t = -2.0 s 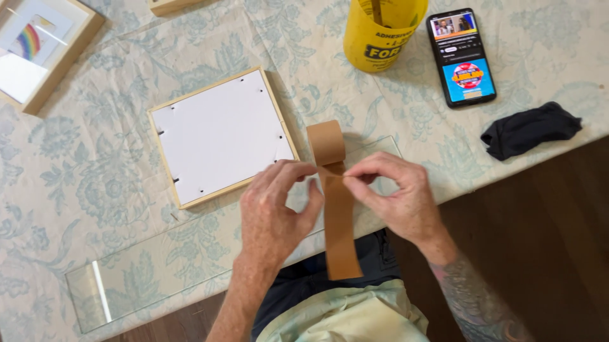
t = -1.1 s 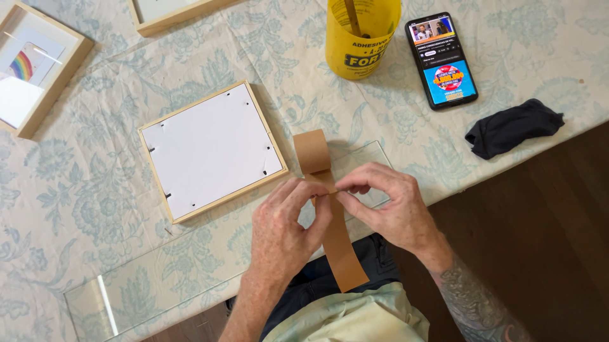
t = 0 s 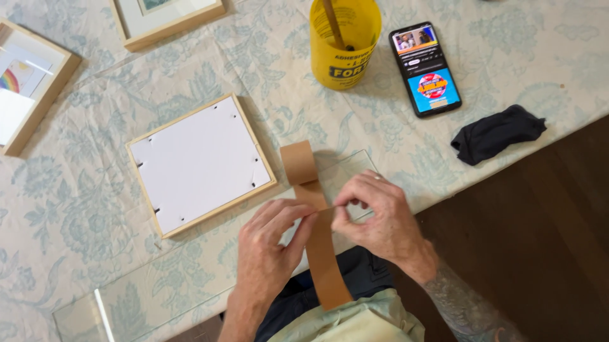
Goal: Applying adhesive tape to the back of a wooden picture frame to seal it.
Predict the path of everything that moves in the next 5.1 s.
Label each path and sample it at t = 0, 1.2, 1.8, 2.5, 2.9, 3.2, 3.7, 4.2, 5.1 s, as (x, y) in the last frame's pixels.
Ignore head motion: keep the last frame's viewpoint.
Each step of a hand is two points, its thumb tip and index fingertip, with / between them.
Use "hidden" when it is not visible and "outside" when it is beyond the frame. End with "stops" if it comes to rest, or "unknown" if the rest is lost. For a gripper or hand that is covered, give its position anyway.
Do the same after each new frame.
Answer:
brown paper tape strip: (324, 260) (320, 255) (305, 256) (312, 263) (314, 261) (320, 263) (325, 265) (322, 243) (317, 238)
yellow and black utility knife: hidden (429, 145) (354, 195) (349, 203) (351, 200) (336, 212) (363, 190) (360, 185) (369, 200)
left hand: (314, 213)/(313, 215) (300, 209)/(305, 205) (293, 213)/(296, 213) (300, 220)/(297, 224) (294, 223)/(294, 225) (303, 223)/(305, 220) (305, 226)/(304, 218) (291, 207)/(290, 192) (295, 200)/(293, 188)
right hand: (343, 205)/(340, 209) (395, 172)/(403, 160) (319, 210)/(341, 205) (318, 213)/(338, 213) (317, 212)/(337, 209) (312, 219)/(329, 211) (344, 204)/(349, 193) (363, 210)/(360, 160) (372, 198)/(363, 196)

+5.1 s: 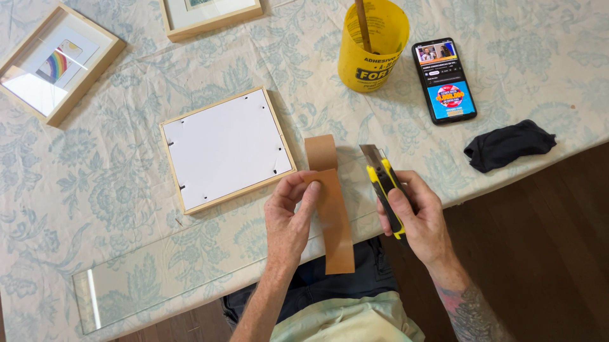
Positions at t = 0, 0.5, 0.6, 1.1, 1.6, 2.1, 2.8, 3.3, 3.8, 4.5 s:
brown paper tape strip: (335, 223) (332, 220) (335, 220) (327, 218) (328, 212) (329, 210) (331, 212) (329, 220) (328, 220) (323, 224)
yellow and black utility knife: (386, 192) (390, 192) (390, 190) (420, 187) (404, 196) (401, 187) (403, 172) (400, 161) stops
left hand: (317, 185)/(316, 175) (319, 185)/(317, 173) (319, 184)/(317, 172) (308, 173)/(315, 173) (315, 177)/(316, 165) (312, 173)/(315, 165) (319, 174)/(322, 165) (337, 179)/(332, 167) (339, 181)/(337, 176) (340, 185)/(338, 178)
right hand: (390, 189)/(381, 189) (395, 187)/(385, 196) (399, 186)/(383, 189) (404, 200)/(407, 170) (402, 186)/(385, 168) (401, 190)/(386, 163) (383, 179)/(367, 168) (386, 167)/(364, 151) (386, 167)/(363, 152) (387, 166)/(366, 156)

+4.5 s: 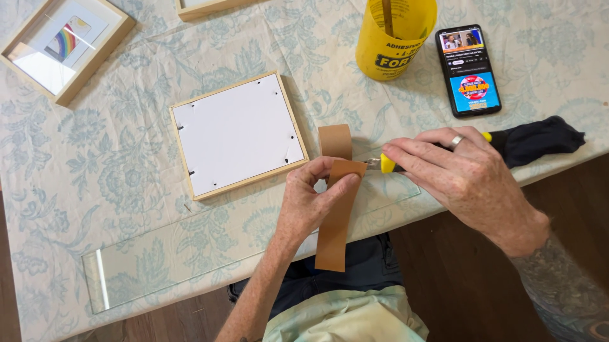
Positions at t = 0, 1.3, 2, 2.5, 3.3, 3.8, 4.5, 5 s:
brown paper tape strip: (336, 217) (335, 218) (339, 221) (327, 224) (328, 224) (334, 192) (329, 136) (269, 208)
brown paper tape roll: (335, 142) (335, 142) (335, 142) (335, 142) (335, 142) (335, 142) (332, 115) (325, 105)
yellow and black utility knife: (423, 156) (428, 176) (415, 160) (420, 159) (416, 160) (444, 149) (432, 156) (432, 156)
left hand: (355, 178)/(354, 170) (353, 184)/(350, 168) (354, 177)/(359, 175) (355, 179)/(358, 178) (355, 183)/(355, 188) (340, 158)/(356, 152) (296, 116)/(304, 108) (222, 182)/(242, 175)
right hand: (407, 160)/(385, 148) (413, 184)/(395, 166) (395, 167)/(375, 152) (402, 167)/(381, 149) (396, 166)/(377, 153) (427, 154)/(436, 122) (357, 137)/(328, 97) (341, 103)/(330, 87)

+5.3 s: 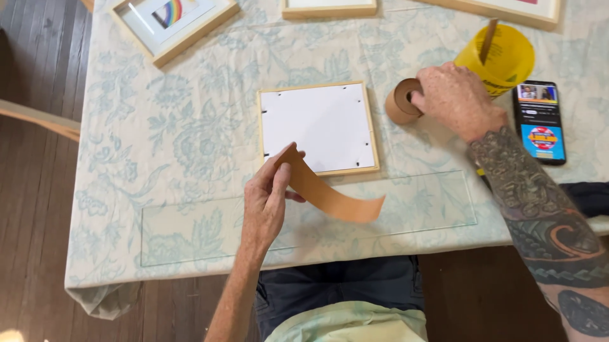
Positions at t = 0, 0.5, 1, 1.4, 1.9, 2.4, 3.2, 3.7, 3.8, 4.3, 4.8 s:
brown paper tape strip: (328, 199) (316, 208) (330, 160) (330, 163) (334, 164) (330, 165) (322, 165) (326, 163) (327, 162) (331, 163) (340, 209)
left hand: (284, 165)/(295, 145) (287, 176)/(298, 150) (288, 165)/(279, 151) (305, 188)/(315, 168) (327, 202)/(316, 169) (337, 204)/(320, 170) (338, 206)/(321, 169) (330, 202)/(311, 169) (306, 199)/(295, 178) (302, 174)/(310, 158) (310, 212)/(314, 192)
right hand: (415, 93)/(429, 87) (351, 223)/(346, 214) (354, 146)/(352, 139) (351, 149)/(347, 139) (349, 149)/(349, 141) (350, 149)/(348, 140) (384, 137)/(377, 131) (355, 169)/(351, 166) (356, 173)/(352, 165) (362, 169)/(355, 160) (379, 199)/(375, 189)

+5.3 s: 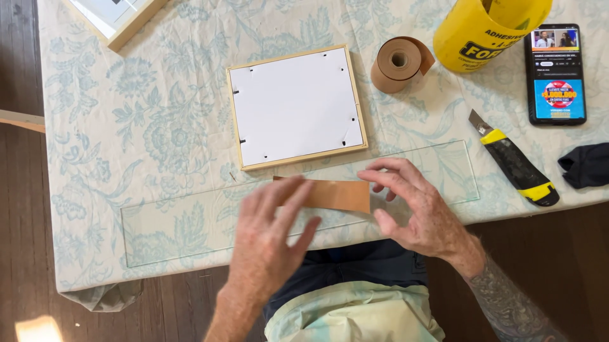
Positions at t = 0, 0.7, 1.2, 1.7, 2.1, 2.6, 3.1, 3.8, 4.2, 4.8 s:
brown paper tape strip: (324, 195) (343, 226) (388, 253) (333, 181) (329, 186) (333, 194) stops
black foam brush with wooden handle: (487, 6) (487, 6) (487, 6) (487, 6) (487, 6) outside (536, 11) (517, 21) (517, 21) outside
yellow plastic adhesive container: (487, 30) (487, 30) (487, 30) (487, 30) (487, 30) (472, 16) (489, 43) (491, 43) (494, 41) (483, 36)
left hand: (320, 216)/(310, 179) (336, 190)/(361, 186) (356, 203)/(361, 201) (260, 197)/(268, 193) (273, 189)/(275, 186) (501, 55)/outside (483, 77)/outside (484, 79)/outside (490, 73)/outside (473, 83)/outside
right hand: (378, 212)/(360, 177) (361, 196)/(382, 183) (358, 233)/(364, 224) (395, 207)/(393, 195) (412, 193)/(405, 161) outside outside (509, 9)/(544, 9) (508, 11)/(546, 4) outside

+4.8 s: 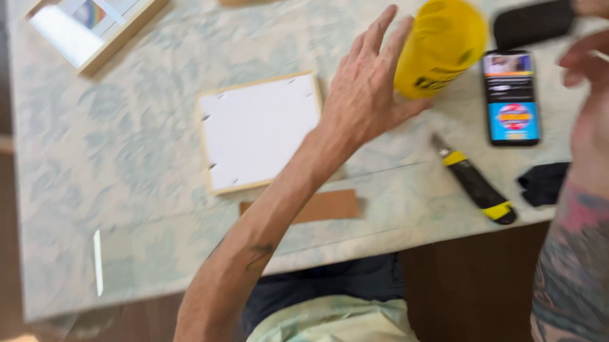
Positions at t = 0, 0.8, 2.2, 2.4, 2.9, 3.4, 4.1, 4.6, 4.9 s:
black foam brush with wooden handle: (569, 14) (273, 226) (301, 224) (332, 217) (267, 234) (323, 230) (266, 227) (359, 214) (299, 226)
left hand: (426, 104)/(405, 18) (233, 230)/(232, 227) (231, 232)/(232, 225) (230, 231)/(231, 226) (228, 231)/(227, 229) (229, 231)/(227, 227) stops
right hand: (575, 63)/(587, 16) (298, 210)/(302, 203) (321, 213)/(327, 209) (353, 204)/(359, 200) (283, 226)/(286, 218) (344, 222)/(349, 214) (267, 224)/(267, 216) (373, 201)/(380, 193) (296, 227)/(293, 220)

